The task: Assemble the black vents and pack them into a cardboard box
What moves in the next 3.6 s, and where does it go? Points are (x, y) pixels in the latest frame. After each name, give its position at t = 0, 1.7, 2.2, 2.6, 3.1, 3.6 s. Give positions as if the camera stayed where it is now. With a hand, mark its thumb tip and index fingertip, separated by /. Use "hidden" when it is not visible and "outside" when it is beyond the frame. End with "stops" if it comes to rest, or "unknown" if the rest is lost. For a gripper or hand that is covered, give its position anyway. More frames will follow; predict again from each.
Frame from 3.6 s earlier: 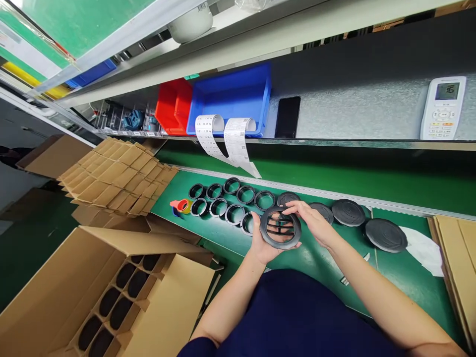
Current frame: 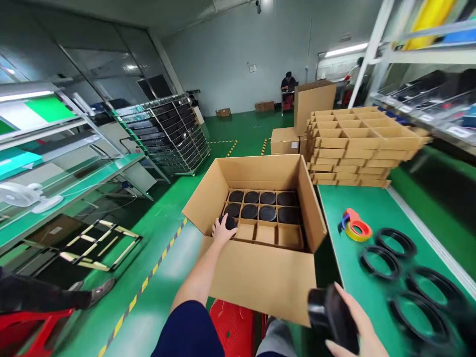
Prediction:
black round vent: (333, 317) hidden hidden (247, 228) stops
black round vent: hidden hidden outside outside (268, 230) (270, 239)
black round vent: hidden hidden hidden outside (289, 229) (289, 239)

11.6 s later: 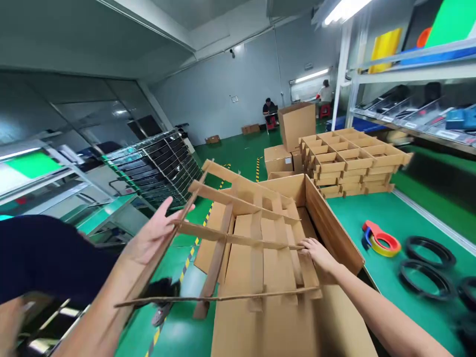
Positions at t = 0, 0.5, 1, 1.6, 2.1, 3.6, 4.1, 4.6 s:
cardboard grid divider: (238, 243) (260, 232) (269, 231) (269, 226) (269, 230) hidden hidden (322, 286)
left hand: (180, 229)/(176, 197) (217, 219)/(214, 219) (232, 230)/(226, 226) (254, 275)/(255, 263) (236, 268)/(234, 258) unknown
right hand: (303, 252)/(297, 255) (316, 246)/(313, 247) (322, 249)/(317, 252) (300, 274)/(289, 262) (304, 276)/(298, 264) outside unknown

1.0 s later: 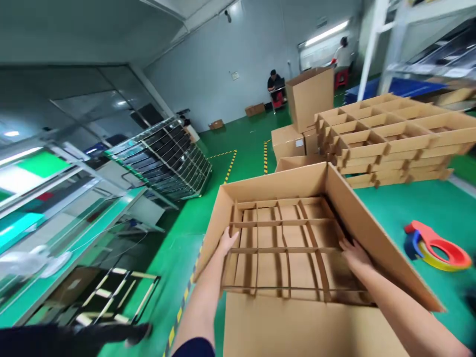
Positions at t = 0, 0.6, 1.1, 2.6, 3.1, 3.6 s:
cardboard grid divider: (283, 248) (283, 245) (284, 253) hidden hidden outside
left hand: (237, 234)/(230, 228) (265, 290)/(265, 274) (244, 280)/(241, 267) unknown
right hand: (346, 254)/(338, 257) (320, 288)/(306, 273) (326, 293)/(318, 276) outside unknown

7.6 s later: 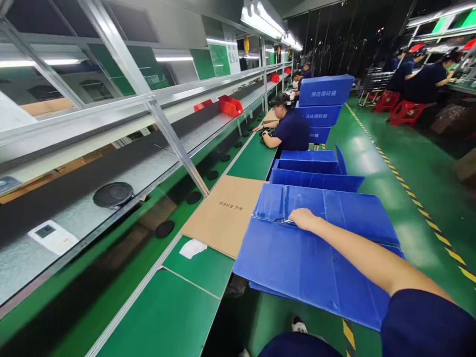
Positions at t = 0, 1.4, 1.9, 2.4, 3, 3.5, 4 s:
utility knife: (287, 221) (424, 245) (425, 259) (327, 231) (240, 207) (241, 200) (229, 208)
blue corrugated plastic box: (316, 248) hidden hidden (327, 242) (283, 227) (277, 226) (270, 225)
right hand: (297, 220)/(293, 224) (422, 255)/(403, 242) (429, 270)/(407, 255) unknown

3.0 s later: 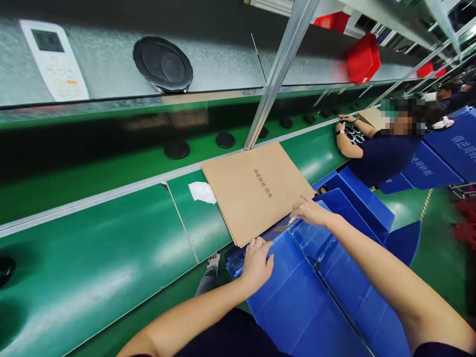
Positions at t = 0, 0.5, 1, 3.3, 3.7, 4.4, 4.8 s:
utility knife: (294, 218) (299, 210) (293, 223) (185, 279) (185, 279) (185, 279) hidden
blue corrugated plastic box: (324, 288) (318, 281) (322, 286) outside (310, 350) outside outside
left hand: (270, 256)/(274, 246) (269, 258)/(274, 244) (274, 245)/(271, 229) (208, 356)/(258, 307) (226, 320)/(276, 318) outside outside
right hand: (298, 217)/(291, 222) (306, 216)/(304, 222) (289, 217)/(287, 216) outside outside outside outside

